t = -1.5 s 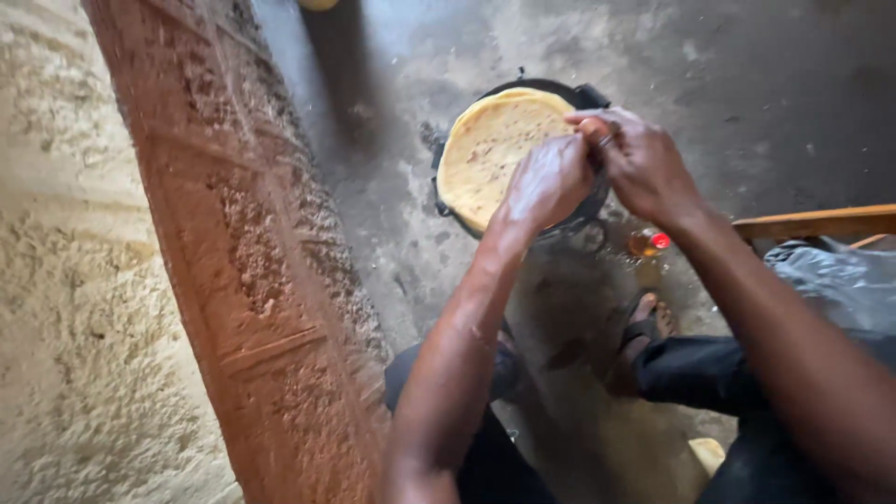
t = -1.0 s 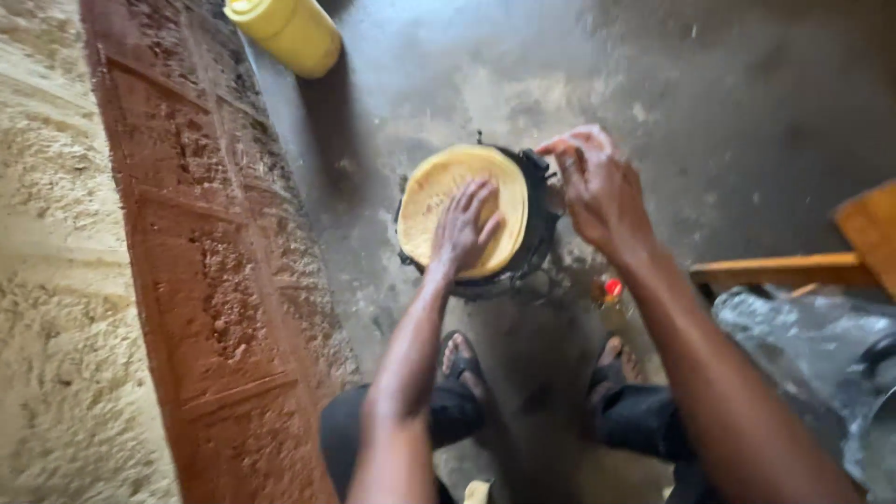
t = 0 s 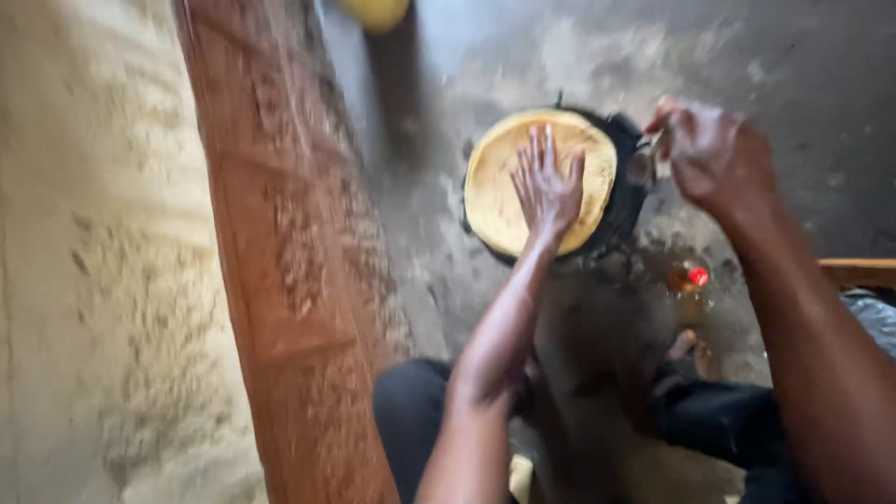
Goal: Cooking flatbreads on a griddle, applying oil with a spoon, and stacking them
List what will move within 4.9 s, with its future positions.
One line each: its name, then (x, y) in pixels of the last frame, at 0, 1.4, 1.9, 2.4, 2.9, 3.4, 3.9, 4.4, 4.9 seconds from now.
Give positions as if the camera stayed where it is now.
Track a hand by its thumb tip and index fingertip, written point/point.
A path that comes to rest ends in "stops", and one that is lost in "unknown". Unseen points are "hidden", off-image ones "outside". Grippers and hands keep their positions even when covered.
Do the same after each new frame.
stack of round flatbreads: (540, 182) (541, 179) (510, 178) (543, 170) (534, 175) (536, 167) (535, 164) (541, 175) (539, 165)
metal spoon: (651, 151) (646, 148) (593, 112) (676, 60) (633, 131) (635, 135) (637, 139) (642, 146) (643, 152)
left hand: (581, 154)/(546, 129) (520, 131)/(531, 123) (500, 165)/(500, 156) (576, 158)/(567, 153) (581, 157)/(571, 125) (588, 197)/(590, 145) (586, 176)/(575, 134) (589, 187)/(587, 144) (580, 189)/(579, 145)
right hand: (678, 109)/(647, 139) (687, 101)/(662, 135) (631, 90)/(602, 107) (744, 34)/(699, 48) (637, 113)/(635, 120) (617, 110)/(608, 109) (643, 116)/(629, 134) (665, 114)/(646, 143) (667, 115)/(650, 144)

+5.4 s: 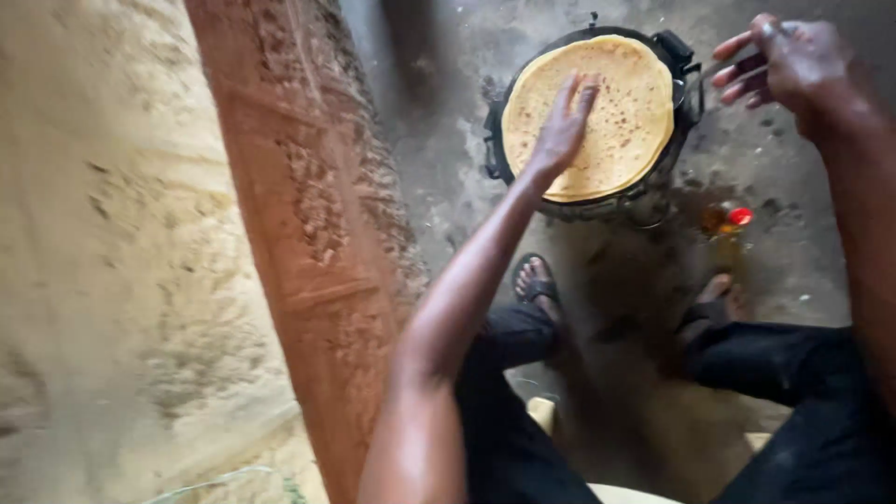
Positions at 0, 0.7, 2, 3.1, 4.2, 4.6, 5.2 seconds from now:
stack of round flatbreads: (588, 118) (548, 117) (580, 105) (570, 104) (578, 88) (572, 101) (574, 103)
metal spoon: (704, 77) (618, 58) (626, 41) hidden (669, 94) (677, 97) (693, 37)
left hand: (595, 84)/(580, 71) (540, 95)/(544, 90) (561, 95)/(552, 94) (518, 97)/(515, 85) (574, 136)/(594, 112) (564, 161)/(595, 141) (584, 157)/(583, 138)
right hand: (758, 20)/(717, 59) (645, 21)/(617, 51) (656, 1)/(635, 29) (624, 112)/(650, 105) (679, 90)/(678, 88) (690, 86)/(689, 86) (717, 38)/(713, 42)

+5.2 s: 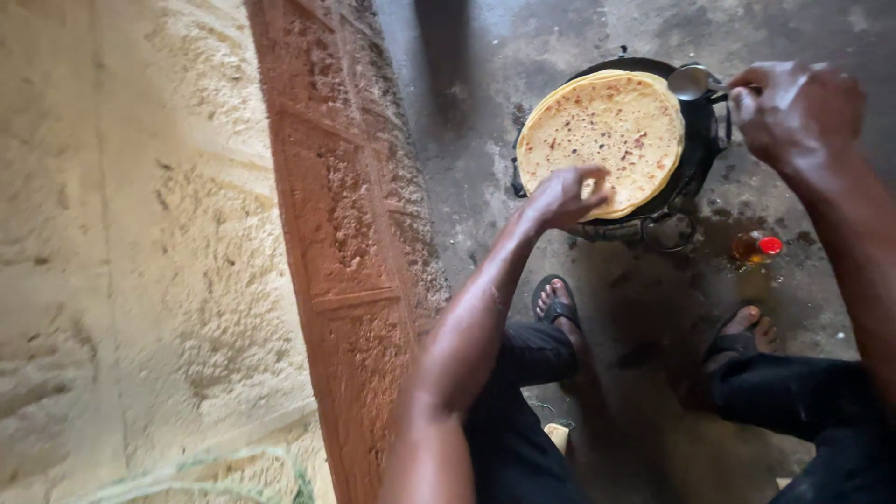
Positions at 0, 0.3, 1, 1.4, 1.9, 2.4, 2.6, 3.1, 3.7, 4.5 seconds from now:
stack of round flatbreads: (599, 144) (597, 147) (601, 143) (597, 144) (610, 149) (604, 142) (602, 146) (579, 145) stops
metal spoon: (714, 87) (705, 104) (692, 112) (709, 99) (742, 77) (729, 82) (721, 95) (635, 115) hidden hidden
oil bottle with red cap: (753, 248) (753, 248) (753, 248) (753, 248) (753, 248) (753, 248) (753, 248) (753, 248) (753, 248) (762, 180)
left hand: (609, 194)/(608, 177) (654, 154)/(651, 127) (678, 158)/(665, 102) (669, 149)/(660, 107) (674, 134)/(656, 93) (659, 150)/(649, 103) (648, 130)/(623, 103) (572, 106)/(592, 115) (586, 134)/(586, 126) (587, 133)/(585, 130)
right hand: (737, 88)/(733, 91) (726, 101)/(724, 103) (704, 107)/(699, 112) (729, 90)/(734, 97) (773, 39)/(774, 50) (750, 52)/(732, 72) (751, 58)/(727, 81) (677, 77)/(655, 99) outside/(865, 184) (739, 188)/(765, 183)

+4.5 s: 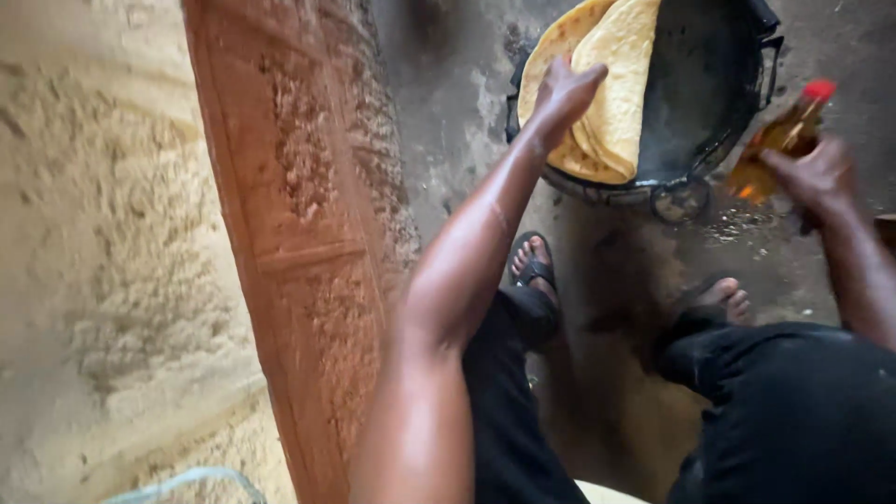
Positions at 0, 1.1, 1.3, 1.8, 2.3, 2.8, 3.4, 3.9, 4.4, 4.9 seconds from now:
stack of round flatbreads: (594, 87) (607, 89) (611, 91) (632, 78) (620, 90) (636, 96) (632, 85) (630, 83) (645, 80) (627, 71)
oil bottle with red cap: (778, 146) (768, 121) (798, 69) outside outside outside outside outside (780, 214) (774, 224)
left hand: (602, 70)/(597, 65) (638, 61)/(625, 59) (684, 59)/(648, 44) (690, 123)/(702, 72) (700, 87)/(689, 26) (703, 74)/(680, 22) (710, 97)/(706, 32) (710, 64)/(694, 7) (698, 110)/(709, 41) (684, 114)/(690, 49)
right hand: (748, 152)/(774, 148) (748, 156)/(830, 90) (750, 108)/(832, 23) (781, 67)/outside (782, 62)/outside (770, 64)/outside (790, 56)/outside (818, 153)/(889, 98) (735, 234)/(764, 203) (840, 223)/(833, 218)

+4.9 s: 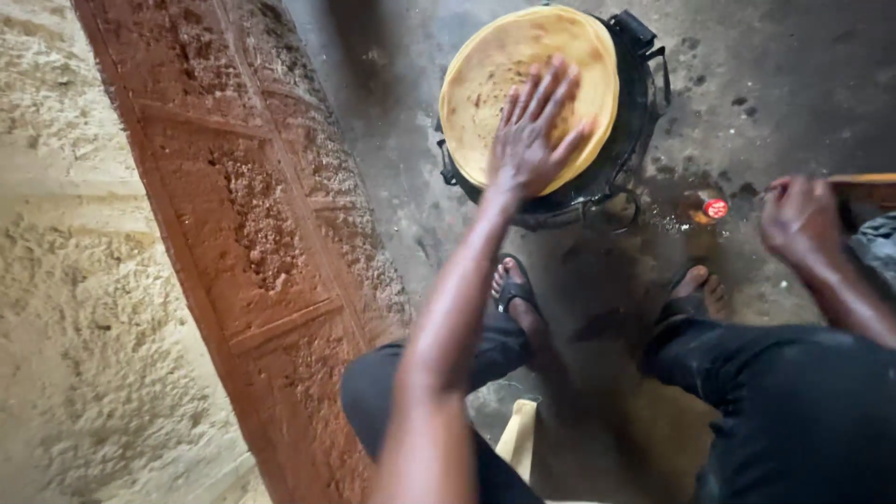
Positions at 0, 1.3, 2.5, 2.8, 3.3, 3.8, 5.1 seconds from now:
stack of round flatbreads: (528, 101) (544, 114) (530, 115) (533, 117) (531, 113) (522, 108) (536, 117)
metal spoon: hidden (593, 341) hidden hidden (670, 46) (661, 46) (665, 71)
left hand: (589, 128)/(576, 72) (607, 118)/(590, 66) (599, 126)/(603, 70) (584, 115)/(582, 70) (598, 141)/(595, 79) (593, 100)/(571, 50) (583, 95)/(550, 61)
right hand: (776, 191)/(772, 187) (578, 399)/(565, 417) (665, 55)/(660, 50) (666, 30)/(655, 54) (689, 4)/(665, 33) outside/(664, 36) (705, 0)/(678, 39)

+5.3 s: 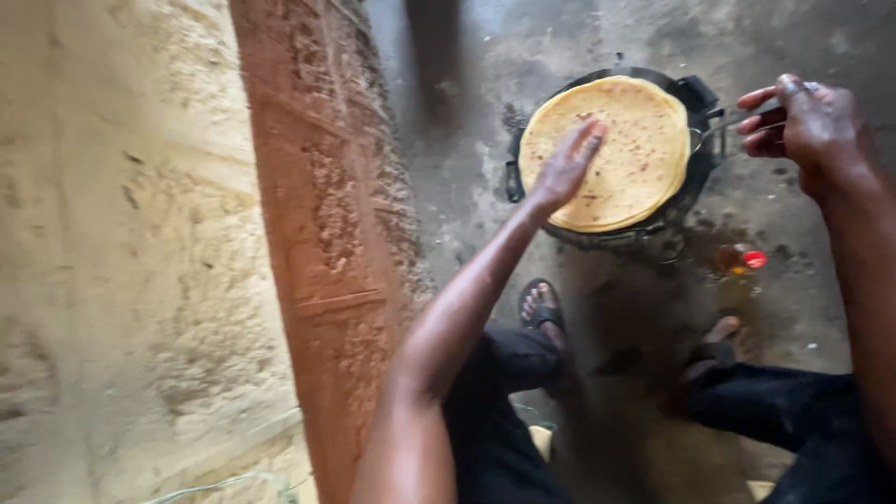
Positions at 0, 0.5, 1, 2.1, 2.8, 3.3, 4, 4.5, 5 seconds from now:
stack of round flatbreads: (605, 154) (567, 153) (610, 141) (595, 151) (602, 152) (593, 146) (601, 162) (596, 157) (564, 160)
metal spoon: (722, 126) (694, 68) (746, 12) (730, 66) (730, 89) (731, 107) (733, 119) (721, 125) (699, 79)
left hand: (602, 135)/(599, 121) (548, 134)/(549, 126) (653, 147)/(652, 123) (644, 158)/(638, 106) (658, 190)/(663, 136) (646, 152)/(640, 109) (634, 189)/(645, 142) (598, 129)/(583, 120) (550, 144)/(549, 137)
right hand: (783, 75)/(743, 103) (782, 24)/(731, 47) outside (781, 16)/(742, 45) (765, 41)/(732, 74) (758, 64)/(728, 96) (765, 74)/(737, 104) (769, 74)/(738, 108) (751, 50)/(714, 71)

